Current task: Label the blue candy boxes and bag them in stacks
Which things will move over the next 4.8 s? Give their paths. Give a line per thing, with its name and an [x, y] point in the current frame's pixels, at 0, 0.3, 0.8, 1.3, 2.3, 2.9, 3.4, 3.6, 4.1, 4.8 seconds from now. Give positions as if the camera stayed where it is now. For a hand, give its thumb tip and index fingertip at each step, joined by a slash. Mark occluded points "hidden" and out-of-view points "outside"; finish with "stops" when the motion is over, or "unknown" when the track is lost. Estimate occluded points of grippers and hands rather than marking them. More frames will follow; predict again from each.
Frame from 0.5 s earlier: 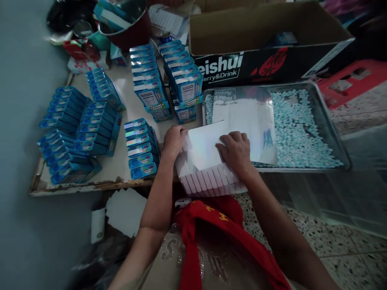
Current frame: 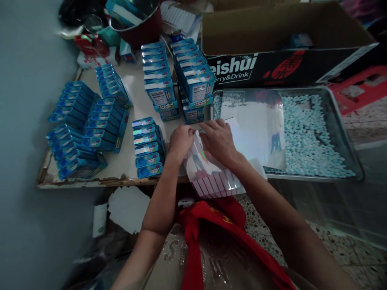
holographic sticker sheet: [216, 160] [214, 160] [215, 159] [220, 149] [212, 165] stops
silver label strip: hidden hidden hidden [206, 151] [144, 170] [141, 167] [146, 166] stops
silver label strip: hidden hidden hidden hidden [167, 190] [159, 184] [162, 175] [153, 180] [136, 185] [145, 177]
left hand: [192, 130]/[195, 134] [193, 130]/[195, 135] [194, 130]/[196, 135] [197, 121]/[199, 124] [137, 169]/[138, 178] [132, 167]/[133, 175] [137, 166]/[131, 169] [132, 187]/[138, 177] [132, 190]/[130, 194] [140, 179]/[138, 182]
right hand: [203, 132]/[199, 127] [203, 143]/[195, 130] [203, 144]/[197, 132] [211, 147]/[212, 155] [152, 165]/[161, 168] [149, 163]/[154, 166] [146, 153]/[162, 156] [133, 150]/[157, 156] [133, 179]/[152, 165] [150, 173]/[153, 169]

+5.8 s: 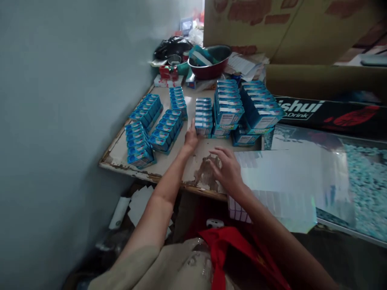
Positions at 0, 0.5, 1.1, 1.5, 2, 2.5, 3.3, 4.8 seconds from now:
tray of blue candy boxes: [204, 117] [202, 105] stops
tray of blue candy boxes: [166, 131] [166, 131] [171, 125] [198, 152] stops
holographic sticker sheet: [272, 189] [268, 184] [265, 183] [263, 183] [290, 174] [273, 174] [269, 179] [265, 177]
left hand: [203, 137]/[200, 125] [178, 142]/[160, 129] [181, 142]/[154, 131] [204, 177]/[177, 162] [282, 150]/[278, 144] [272, 140]/[269, 145] [263, 139]/[261, 144] [274, 139]/[270, 145]
right hand: [209, 161]/[206, 154] [263, 178]/[262, 176] [298, 168]/[300, 160] [283, 159]/[290, 142] [325, 156]/[330, 137] [306, 143]/[308, 145] [275, 148]/[264, 146] [280, 144]/[274, 148]

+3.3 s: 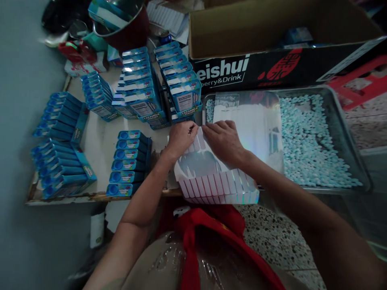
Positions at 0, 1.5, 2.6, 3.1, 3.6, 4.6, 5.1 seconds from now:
holographic sticker sheet: [215, 164] [208, 165] [208, 176] stops
silver label strip: hidden hidden [164, 163] [132, 162] [127, 140] stops
silver label strip: hidden hidden [191, 178] hidden hidden [141, 140] [132, 145]
left hand: [196, 126]/[198, 132] [200, 128]/[201, 134] [155, 173]/[159, 164] [122, 163]/[124, 168] [121, 141]/[113, 146] [119, 145]/[115, 149] [114, 160]/[112, 164]
right hand: [208, 134]/[200, 133] [207, 132]/[206, 135] [158, 170]/[180, 168] [131, 161]/[146, 162] [131, 139]/[139, 142] [131, 132]/[135, 133] unknown

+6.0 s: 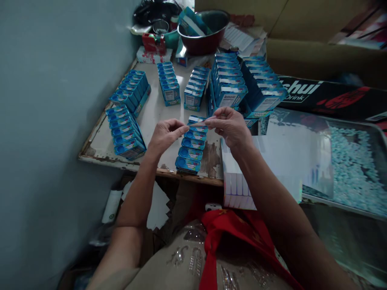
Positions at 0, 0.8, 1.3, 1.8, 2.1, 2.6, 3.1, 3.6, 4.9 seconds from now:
tray of blue candy boxes: [192, 145] [192, 145] [192, 145] [190, 142] [192, 136] stops
silver label strip: [197, 119] [197, 119] [197, 119] [195, 116] [187, 111] stops
silver label strip: [197, 125] [190, 126] [192, 128] [193, 124] [188, 119] stops
silver label strip: hidden hidden hidden hidden hidden hidden hidden [283, 147] [184, 129]
left hand: [191, 127]/[186, 132] [184, 127]/[180, 127] [189, 131]/[182, 130] [179, 128]/[183, 133] [188, 133]/[184, 128] [257, 133]/[255, 133] [263, 126]/[260, 131] [258, 128]/[257, 130] [178, 129]/[174, 131]
right hand: [204, 121]/[216, 116] [199, 126]/[204, 121] [200, 126]/[204, 121] unknown

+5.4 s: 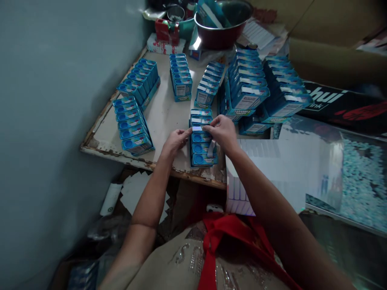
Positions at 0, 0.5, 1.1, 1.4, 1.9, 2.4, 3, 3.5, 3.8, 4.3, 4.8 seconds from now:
holographic sticker sheet: [265, 176] [265, 176] [265, 176] [265, 176] [265, 176] [265, 176] [267, 173] [268, 172] stops
silver label strip: [211, 149] [216, 141] [199, 138] [195, 138] [197, 137] [200, 132] stops
left hand: [197, 128]/[188, 135] [217, 148]/[210, 147] [193, 137]/[189, 143] [190, 137]/[186, 143] [196, 137]/[187, 146] [204, 131]/[199, 131] [280, 133]/[278, 134] [283, 129]/[283, 133] [283, 128]/[283, 132] [292, 130]/[291, 134] [294, 130]/[293, 134]
right hand: [204, 128]/[211, 128] [213, 114]/[222, 119] [208, 136]/[216, 132] [205, 136]/[211, 131] [203, 135]/[213, 130] [240, 139]/[241, 135] [295, 150]/[289, 144] [288, 142]/[284, 130] [297, 146]/[290, 147] [301, 141]/[294, 142] [300, 142]/[293, 143]

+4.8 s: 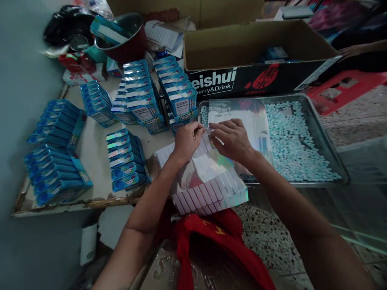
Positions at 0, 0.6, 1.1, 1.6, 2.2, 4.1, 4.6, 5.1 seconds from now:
holographic sticker sheet: [207, 172] [206, 170] [206, 180] stops
silver label strip: hidden hidden [199, 154] [126, 193] [116, 183] [116, 183] [116, 183] [119, 174]
silver label strip: hidden hidden [217, 174] [156, 196] [139, 190] [125, 190] [132, 185] [130, 179]
left hand: [203, 129]/[206, 132] [202, 127]/[204, 130] [186, 140]/[196, 148] [119, 194]/[123, 201] [109, 185]/[110, 190] [112, 197]/[113, 202] [120, 196]/[114, 187] [145, 186]/[134, 168]
right hand: [213, 138]/[211, 140] [215, 143]/[217, 147] [201, 154]/[211, 155] [135, 183]/[148, 187] [126, 176]/[131, 180] [132, 185]/[132, 176] [131, 180]/[141, 166] [124, 168]/[131, 156]

